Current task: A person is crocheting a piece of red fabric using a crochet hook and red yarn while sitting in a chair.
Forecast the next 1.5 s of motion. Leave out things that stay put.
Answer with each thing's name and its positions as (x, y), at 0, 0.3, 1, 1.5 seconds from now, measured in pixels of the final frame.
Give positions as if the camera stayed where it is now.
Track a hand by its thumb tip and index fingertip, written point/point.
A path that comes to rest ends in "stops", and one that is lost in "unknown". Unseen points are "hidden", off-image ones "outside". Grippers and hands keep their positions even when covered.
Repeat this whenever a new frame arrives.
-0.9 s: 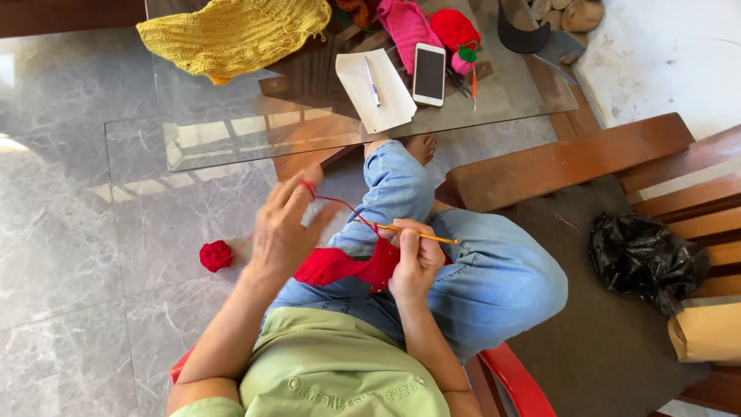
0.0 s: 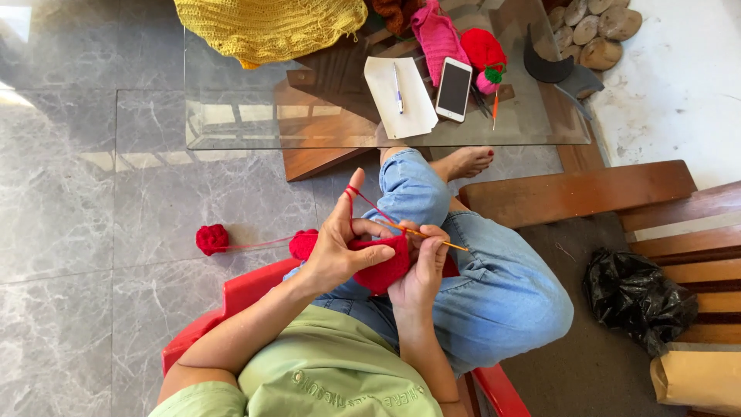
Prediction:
orange-gold crochet hook: (428, 236) (433, 245) (398, 264) (422, 242)
red crocheted fabric: (373, 263) (362, 271) (357, 266) (354, 273)
left hand: (394, 255)/(357, 172) (385, 260)/(366, 174) (368, 238)/(330, 170) (375, 266)/(365, 187)
right hand: (440, 240)/(426, 233) (452, 245)/(435, 242) (387, 259)/(396, 258) (437, 244)/(419, 241)

